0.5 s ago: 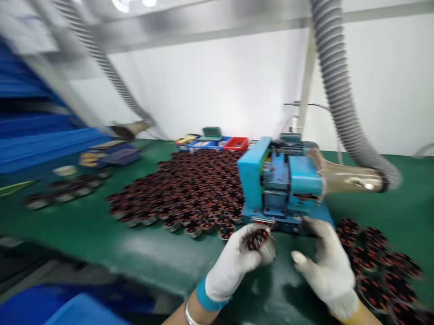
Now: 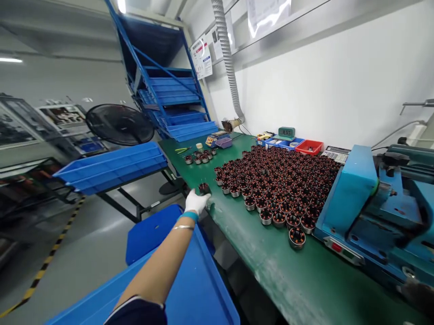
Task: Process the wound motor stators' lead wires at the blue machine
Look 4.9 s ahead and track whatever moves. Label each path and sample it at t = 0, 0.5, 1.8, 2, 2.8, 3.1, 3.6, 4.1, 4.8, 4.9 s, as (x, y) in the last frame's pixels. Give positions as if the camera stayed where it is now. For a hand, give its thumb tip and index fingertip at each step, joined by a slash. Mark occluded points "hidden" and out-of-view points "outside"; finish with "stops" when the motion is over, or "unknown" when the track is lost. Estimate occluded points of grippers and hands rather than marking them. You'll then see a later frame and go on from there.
copper-wound motor stator: (296, 238) (296, 238) (396, 302) (406, 307) (433, 270) (433, 271) outside (433, 298) (410, 322) (408, 306)
left hand: (216, 195)/(205, 190) (304, 267)/(292, 233) (392, 262)/(379, 264) (385, 239)/(369, 249) outside outside outside outside outside outside

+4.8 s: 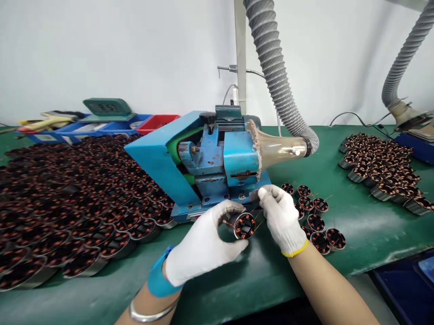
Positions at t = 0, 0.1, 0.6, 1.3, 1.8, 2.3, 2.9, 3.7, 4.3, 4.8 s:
copper-wound motor stator: (244, 226) (243, 217) (245, 188) (246, 188) (245, 188) (247, 211) (239, 195) (241, 188) (176, 238) outside
left hand: (244, 235)/(244, 209) (246, 229)/(241, 201) (255, 194)/(244, 182) (254, 196)/(243, 181) (254, 195)/(243, 181) (255, 218)/(242, 199) (251, 199)/(236, 183) (255, 193)/(240, 178) (168, 253)/(183, 226) outside
right hand: (260, 189)/(256, 201) (265, 184)/(260, 194) (242, 193)/(243, 181) (244, 195)/(242, 182) (245, 194)/(244, 180) (261, 193)/(254, 199) (244, 194)/(241, 184) (251, 186)/(244, 178) (227, 245)/(224, 224) unknown

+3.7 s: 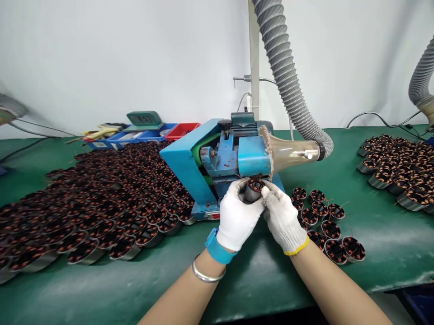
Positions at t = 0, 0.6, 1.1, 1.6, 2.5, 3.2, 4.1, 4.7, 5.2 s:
copper-wound motor stator: (254, 190) (197, 232) outside hidden hidden hidden hidden hidden hidden
copper-wound motor stator: (124, 249) (124, 249) (124, 249) (124, 249) (228, 246) (233, 250) (258, 190) (259, 189) (254, 209)
left hand: (267, 195)/(253, 180) (190, 244)/(202, 222) outside (131, 264)/(111, 252) (226, 258)/(221, 235) (227, 259)/(233, 241) (264, 196)/(260, 185) (265, 197)/(259, 184) (258, 216)/(250, 194)
right hand: (263, 188)/(257, 180) (240, 242)/(238, 222) unknown

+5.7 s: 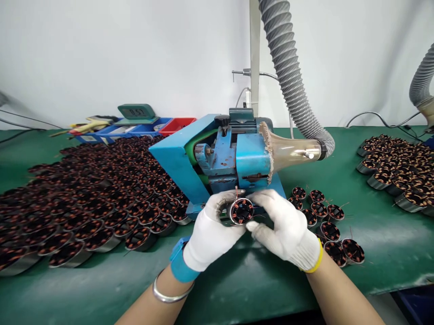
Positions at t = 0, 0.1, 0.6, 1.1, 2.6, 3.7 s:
copper-wound motor stator: (241, 211) (236, 209) (233, 207) (242, 207) (247, 206) (252, 191)
left hand: (246, 218)/(235, 195) (244, 214)/(230, 193) (247, 211)/(225, 197) (256, 211)/(240, 194) (263, 210)/(244, 197) (265, 198)/(250, 183)
right hand: (256, 220)/(254, 202) (263, 210)/(260, 211) (271, 191)/(268, 197) (258, 203)/(259, 191) (257, 215)/(252, 194) (249, 199)/(249, 181)

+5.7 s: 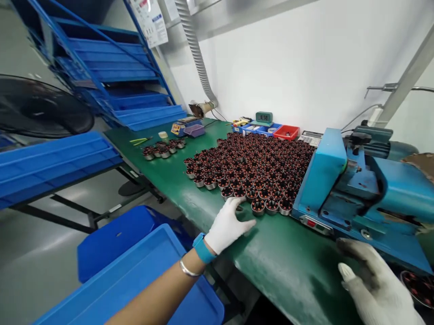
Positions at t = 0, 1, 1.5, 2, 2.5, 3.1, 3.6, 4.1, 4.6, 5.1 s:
copper-wound motor stator: (258, 207) (363, 246) (355, 251) (358, 246) (372, 227) (368, 225) (375, 249) (366, 237) (366, 224) (361, 224)
left hand: (252, 220)/(245, 200) (385, 258)/(369, 221) (361, 215)/(353, 233) (385, 274)/(370, 228) (430, 263)/(402, 228) (425, 255)/(401, 229) (432, 287)/(407, 245) (423, 276)/(383, 228) outside/(402, 224) outside/(399, 225)
right hand: (341, 264)/(340, 247) (378, 267)/(388, 235) (374, 269)/(382, 238) (365, 256)/(385, 243) (385, 234)/(404, 228) (388, 236)/(407, 232) (408, 278)/(404, 230) (401, 256)/(395, 232) (413, 241)/(397, 223) (412, 242)/(400, 224)

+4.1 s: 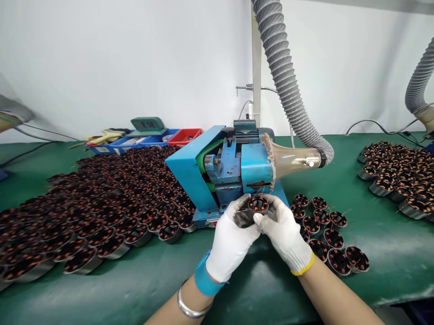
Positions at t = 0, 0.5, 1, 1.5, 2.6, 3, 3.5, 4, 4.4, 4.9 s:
copper-wound motor stator: (258, 206) (260, 197) (260, 198) (261, 196) (254, 197) (251, 220) (166, 262) (138, 287) (160, 278) (253, 209)
left hand: (267, 221)/(251, 198) (272, 206)/(259, 189) (272, 207)/(258, 190) (272, 208)/(259, 191) (265, 202)/(249, 193) (261, 233)/(245, 212) (149, 273)/(175, 248) (111, 306)/(146, 270) (159, 292)/(164, 263) (260, 219)/(250, 202)
right hand: (256, 215)/(258, 197) (260, 199)/(256, 190) (260, 200)/(256, 191) (262, 200)/(258, 188) (259, 197)/(252, 194) (250, 237)/(256, 208) (235, 287)/(237, 233) (233, 267)/(231, 238) (231, 278)/(227, 240) (252, 213)/(253, 200)

